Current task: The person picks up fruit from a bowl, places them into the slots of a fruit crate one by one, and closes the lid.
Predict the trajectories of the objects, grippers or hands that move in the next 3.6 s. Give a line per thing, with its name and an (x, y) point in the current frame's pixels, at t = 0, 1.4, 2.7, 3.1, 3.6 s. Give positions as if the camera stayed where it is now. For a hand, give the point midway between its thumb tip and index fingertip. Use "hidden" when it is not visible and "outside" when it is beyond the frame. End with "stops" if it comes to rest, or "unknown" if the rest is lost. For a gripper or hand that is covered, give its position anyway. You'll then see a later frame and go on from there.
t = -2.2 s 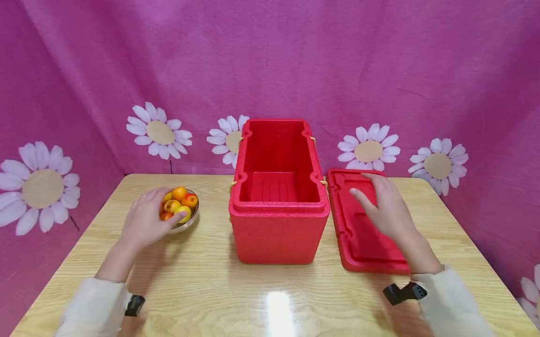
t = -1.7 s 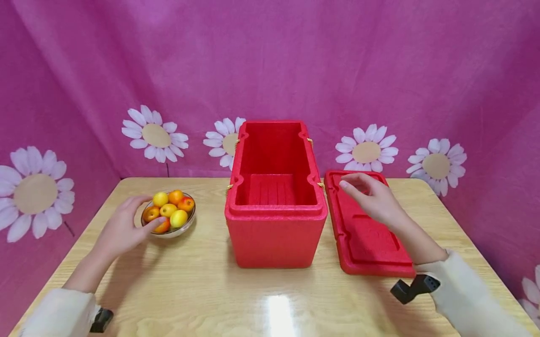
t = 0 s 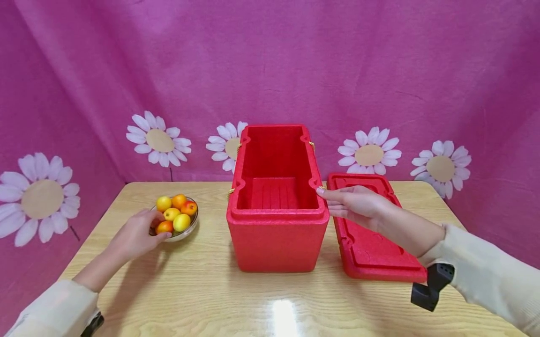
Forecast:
red-orange nectarine: (156, 221) (162, 214) (197, 186) (203, 170) (221, 148)
left hand: (176, 225) (173, 213) (207, 183) (212, 167) (227, 149)

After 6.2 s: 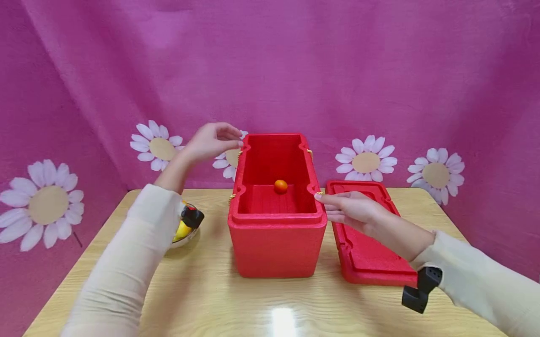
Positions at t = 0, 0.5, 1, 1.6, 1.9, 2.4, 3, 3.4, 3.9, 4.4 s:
yellow lemon: (182, 229) (182, 229) (182, 229) (182, 229) (184, 227) (182, 228) (181, 219) (191, 209) (209, 196) (213, 183)
left hand: (246, 143) (208, 191) (194, 214) (192, 224) (193, 224) (191, 224) (191, 215) (200, 205) (217, 193) (220, 180)

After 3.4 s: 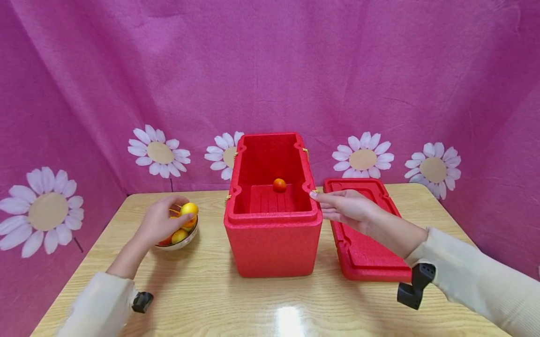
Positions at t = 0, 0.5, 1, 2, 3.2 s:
yellow lemon: (189, 211) (206, 198) (210, 184) (226, 155) (268, 127)
left hand: (198, 207) (214, 194) (217, 182) (234, 154) (271, 126)

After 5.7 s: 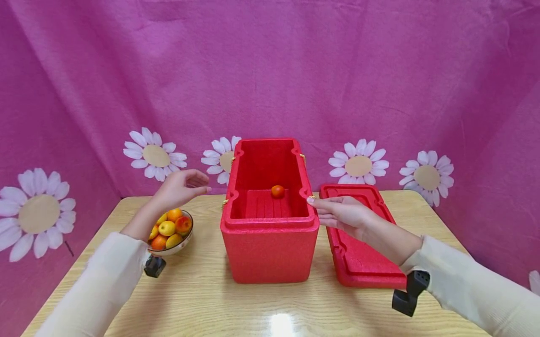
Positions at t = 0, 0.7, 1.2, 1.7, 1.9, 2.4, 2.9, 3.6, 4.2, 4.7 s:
red-orange nectarine: (183, 225) (183, 225) (184, 224) (184, 225) (184, 224) (186, 221) (194, 217) (204, 207) (211, 195) (215, 184)
left hand: (216, 185) (193, 216) (195, 220) (195, 222) (195, 222) (197, 217) (204, 213) (214, 204) (220, 193) (223, 183)

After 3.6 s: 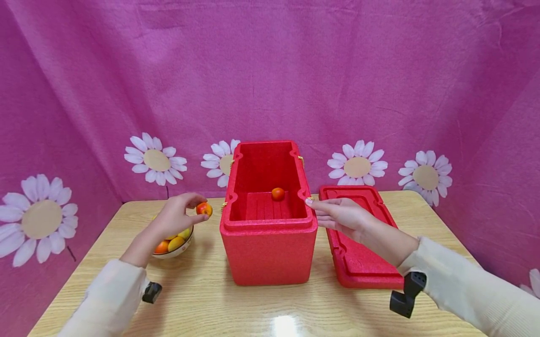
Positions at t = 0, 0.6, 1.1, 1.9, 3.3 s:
red-orange nectarine: (204, 210) (210, 198) (214, 187) (218, 171) (252, 138)
left hand: (214, 207) (220, 196) (223, 186) (227, 172) (258, 139)

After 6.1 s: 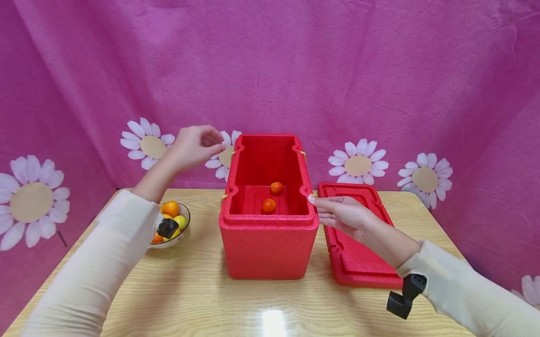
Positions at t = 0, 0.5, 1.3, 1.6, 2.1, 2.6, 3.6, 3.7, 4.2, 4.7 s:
small yellow fruit: hidden (165, 221) (165, 221) (166, 221) (166, 221) (167, 220) (180, 208) (183, 206) (191, 199) (196, 191)
left hand: (228, 146) (195, 182) (177, 213) (176, 217) (176, 219) (177, 217) (190, 206) (192, 205) (200, 198) (205, 192)

